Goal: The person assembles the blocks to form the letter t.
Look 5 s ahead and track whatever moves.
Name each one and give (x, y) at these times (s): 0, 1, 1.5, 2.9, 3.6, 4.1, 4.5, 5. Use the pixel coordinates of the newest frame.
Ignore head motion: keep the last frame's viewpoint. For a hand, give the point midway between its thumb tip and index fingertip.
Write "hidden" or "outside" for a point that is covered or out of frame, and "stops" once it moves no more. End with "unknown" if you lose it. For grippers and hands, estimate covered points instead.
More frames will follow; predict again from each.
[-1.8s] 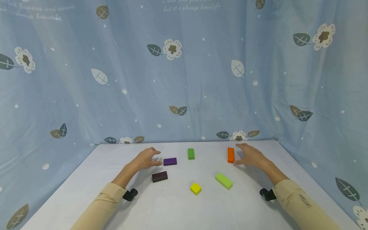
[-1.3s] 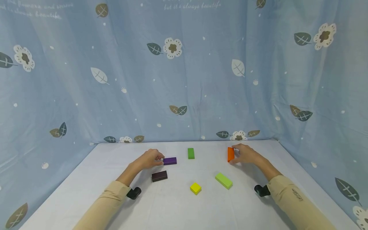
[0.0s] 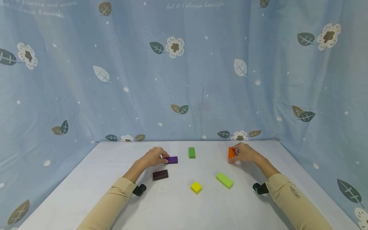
orange block: (231, 155) (231, 154) (226, 154) (211, 160) (204, 165) (203, 169) stops
right hand: (230, 156) (229, 156) (224, 156) (208, 162) (201, 168) (199, 172) stops

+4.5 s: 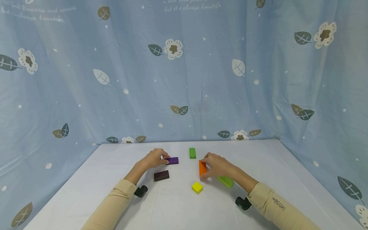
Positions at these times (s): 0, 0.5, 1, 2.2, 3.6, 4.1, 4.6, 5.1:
purple block: (173, 161) (172, 161) (172, 161) (172, 161) (184, 160) (189, 159) (192, 159) (193, 158)
left hand: (167, 162) (167, 162) (167, 162) (166, 163) (179, 162) (184, 161) (187, 161) (188, 159)

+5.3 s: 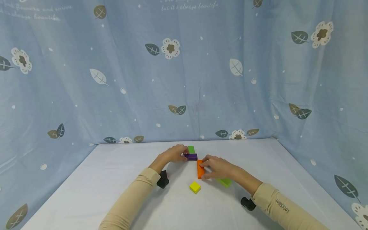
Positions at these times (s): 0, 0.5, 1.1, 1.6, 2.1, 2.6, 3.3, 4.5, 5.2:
left hand: (186, 159) (188, 159) (189, 159) (189, 160) (190, 158) (197, 167) (198, 171) stops
right hand: (199, 174) (199, 174) (199, 174) (200, 175) (200, 174) (199, 174) (200, 175) (200, 172) (203, 156)

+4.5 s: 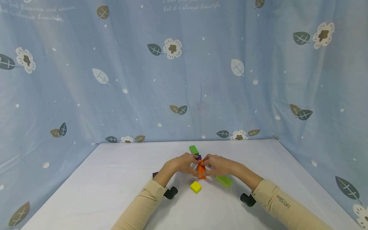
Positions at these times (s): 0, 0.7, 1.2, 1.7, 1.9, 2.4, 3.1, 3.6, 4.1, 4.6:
green block: (194, 149) (194, 149) (194, 149) (193, 150) (194, 151) (195, 151) (200, 151) (202, 150) (203, 150) (205, 149)
right hand: (201, 172) (204, 156) (198, 152) (195, 149) (194, 149) (195, 151) (200, 152) (201, 152) (203, 152) (205, 151)

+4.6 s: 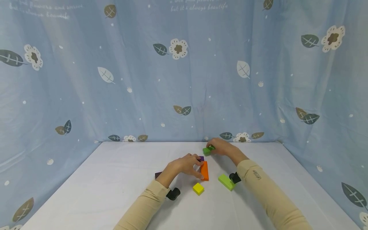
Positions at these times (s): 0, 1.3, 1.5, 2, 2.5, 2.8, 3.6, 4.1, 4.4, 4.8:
green block: (208, 151) (210, 155) (210, 156) (210, 157) stops
right hand: (208, 152) (210, 157) (210, 158) (210, 160) (209, 161) (209, 162) (209, 163) (208, 162) (207, 161) (205, 169)

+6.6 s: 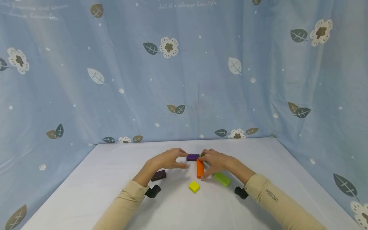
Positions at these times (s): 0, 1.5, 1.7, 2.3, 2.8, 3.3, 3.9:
left hand: (187, 163) (155, 177) (155, 177) (157, 177) (156, 178) (157, 178) (157, 174)

